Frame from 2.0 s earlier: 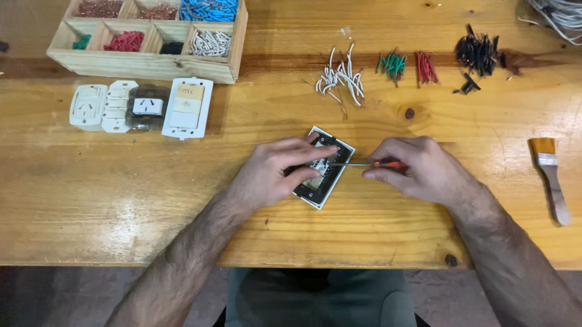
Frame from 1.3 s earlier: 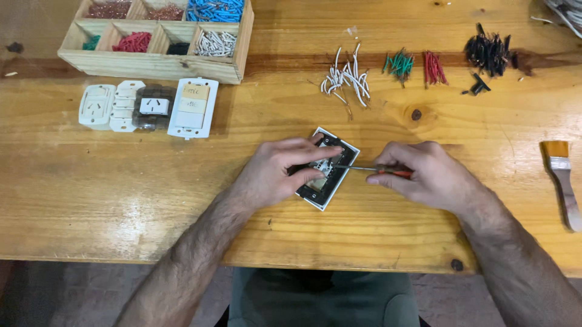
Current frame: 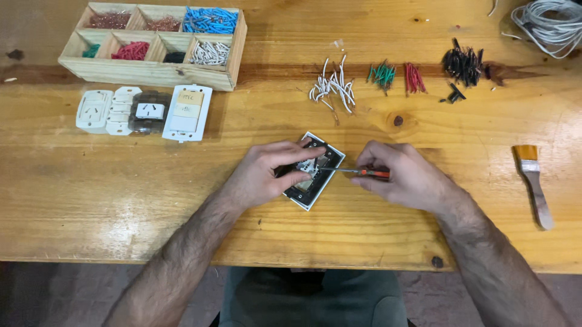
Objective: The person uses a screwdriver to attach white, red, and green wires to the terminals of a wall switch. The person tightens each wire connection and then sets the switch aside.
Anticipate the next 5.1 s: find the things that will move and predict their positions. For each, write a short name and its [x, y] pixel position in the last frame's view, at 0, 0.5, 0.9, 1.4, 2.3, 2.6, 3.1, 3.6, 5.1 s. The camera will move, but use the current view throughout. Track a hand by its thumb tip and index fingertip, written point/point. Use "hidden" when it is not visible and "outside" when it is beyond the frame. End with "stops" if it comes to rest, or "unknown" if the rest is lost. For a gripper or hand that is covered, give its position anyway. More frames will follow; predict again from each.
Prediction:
orange-handled screwdriver: [361, 172] [357, 175] [358, 172] [358, 177] stops
left hand: [312, 177]/[325, 150] [311, 177]/[323, 152] [311, 176]/[325, 152] [310, 178]/[323, 152] [308, 180]/[308, 157] [306, 182]/[308, 157] stops
right hand: [357, 185]/[358, 167] [352, 185]/[348, 186] [355, 182]/[355, 171] [354, 196]/[353, 171] [352, 185]/[352, 181] [350, 182]/[353, 183] [345, 186]/[343, 186] [347, 187]/[336, 177] [345, 186]/[333, 182]

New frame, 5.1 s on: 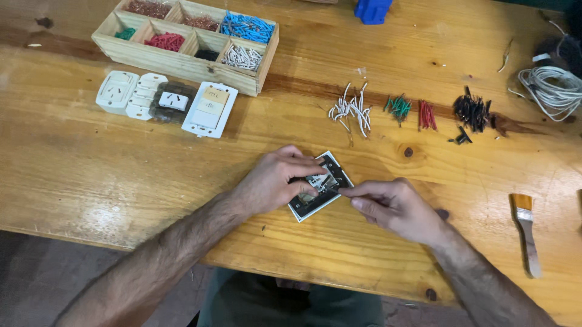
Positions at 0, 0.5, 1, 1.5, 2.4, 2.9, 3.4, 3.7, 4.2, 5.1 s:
black wall switch with white faceplate: [315, 186] [313, 185] [321, 185] [322, 184] [323, 183] [308, 174] [305, 167] stops
orange-handled screwdriver: [364, 196] [363, 198] [367, 163] [356, 171] [357, 177] [382, 175] [355, 186] [354, 190] [351, 191] [348, 193]
left hand: [318, 194]/[327, 170] [317, 195]/[327, 171] [325, 194]/[331, 168] [325, 192]/[333, 167] [328, 192]/[333, 168] [310, 182]/[317, 153] [305, 173]/[311, 149] [307, 171]/[311, 146] [309, 171]/[312, 146] [309, 174]/[311, 153]
right hand: [354, 204]/[343, 198] [355, 199]/[341, 191] [344, 188]/[344, 170] [334, 181]/[335, 176] [334, 184]/[337, 177] [378, 188]/[382, 171] [347, 197]/[346, 180] [346, 196]/[350, 184] [343, 195]/[346, 185] [340, 195]/[348, 191]

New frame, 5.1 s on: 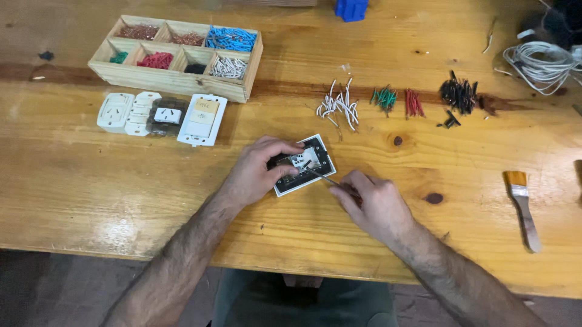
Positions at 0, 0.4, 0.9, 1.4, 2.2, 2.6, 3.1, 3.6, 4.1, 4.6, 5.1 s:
black wall switch with white faceplate: [298, 165] [303, 165] [304, 166] [306, 167] [305, 167] [306, 170] [308, 168] [310, 171] [312, 173] [312, 173] [307, 167]
orange-handled screwdriver: [342, 187] [345, 186] [351, 184] [353, 181] [355, 183] [354, 186] [355, 184] [351, 161] [353, 160] [349, 164] [359, 159]
left hand: [301, 172]/[300, 152] [306, 172]/[305, 153] [309, 175]/[308, 157] [310, 174]/[309, 155] [309, 172]/[307, 155] [310, 176]/[310, 159] [313, 176]/[311, 156] [314, 177]/[314, 154] [316, 178]/[314, 155] [315, 178]/[314, 156] [311, 173]/[308, 152]
right hand: [334, 190]/[341, 185] [338, 192]/[345, 188] [344, 190]/[351, 185] [346, 190]/[352, 184] [347, 190]/[347, 183] [348, 189]/[346, 194] [353, 179]/[351, 193] [327, 174]/[328, 163] [330, 170]/[331, 161] [327, 172]/[328, 164] [340, 176]/[344, 153]

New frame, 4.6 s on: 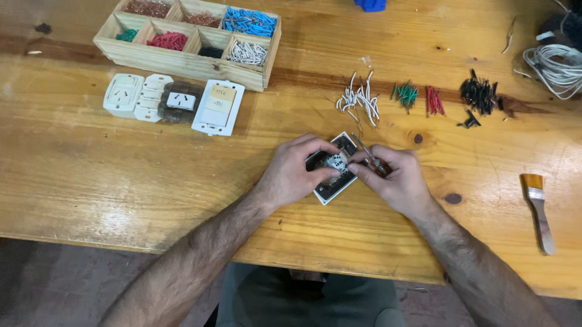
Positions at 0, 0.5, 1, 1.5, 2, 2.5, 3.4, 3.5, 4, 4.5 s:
black wall switch with white faceplate: [335, 168] [330, 162] [326, 151] [321, 161] [322, 164] [322, 166] stops
orange-handled screwdriver: [374, 161] [383, 156] [381, 171] [378, 180] [377, 182] [376, 182] [377, 186] [377, 185] [378, 187] [374, 182]
left hand: [338, 174]/[339, 151] [334, 168]/[332, 146] [322, 164]/[325, 140] [325, 177]/[333, 157] [328, 180]/[333, 163] [328, 180]/[334, 164] [328, 184]/[333, 166] stops
right hand: [350, 168]/[352, 160] [362, 172]/[368, 149] [377, 177]/[372, 171] [371, 186]/[367, 180] [369, 189]/[368, 180] [371, 189]/[377, 180] [369, 193]/[374, 187] [369, 193]/[374, 187] [364, 195]/[369, 187] [363, 184]/[370, 187]

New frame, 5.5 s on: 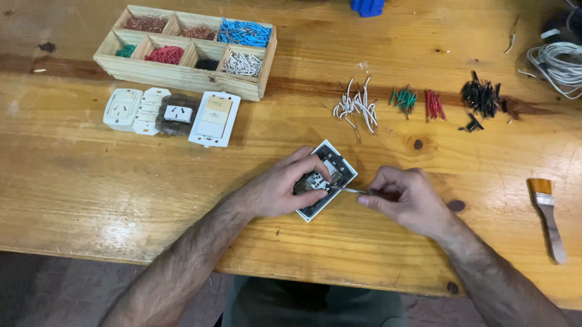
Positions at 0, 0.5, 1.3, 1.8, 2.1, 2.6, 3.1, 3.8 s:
black wall switch with white faceplate: [317, 181] [318, 181] [318, 183] [317, 184] [318, 184] [319, 182] [329, 151] [330, 173]
orange-handled screwdriver: [371, 193] [372, 195] [369, 198] [368, 200] [369, 201] [374, 200] [384, 161] [372, 168]
left hand: [325, 196]/[327, 178] [326, 196]/[327, 179] [325, 199]/[328, 181] [324, 198]/[326, 182] [323, 199]/[326, 183] [325, 199]/[328, 182] [325, 167]/[339, 147] [328, 179]/[331, 160]
right hand: [360, 203]/[370, 198] [363, 198]/[369, 205] [362, 202]/[362, 207] [366, 207]/[358, 203] [358, 207]/[357, 202] [364, 213]/[356, 188] [365, 187]/[366, 160] [355, 186]/[356, 155]

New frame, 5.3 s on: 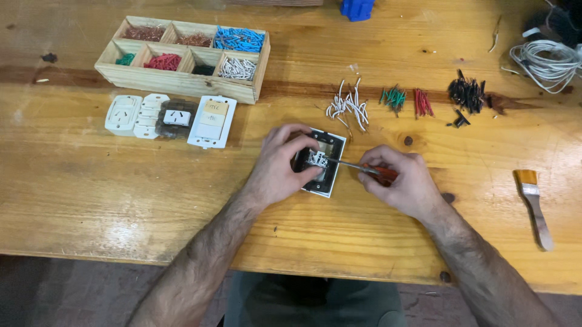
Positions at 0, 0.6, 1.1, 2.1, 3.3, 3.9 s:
orange-handled screwdriver: [366, 168] [373, 165] [373, 171] [372, 175] [369, 174] [390, 155]
left hand: [319, 175]/[316, 150] [323, 167]/[322, 151] [324, 170]/[324, 155] [324, 174]/[324, 160] [323, 175]/[324, 161] [319, 173]/[318, 156]
right hand: [362, 182]/[363, 164] [363, 171]/[367, 160] [363, 177]/[368, 170] [358, 181]/[369, 171] [362, 177]/[364, 174] [382, 154]/[385, 156]

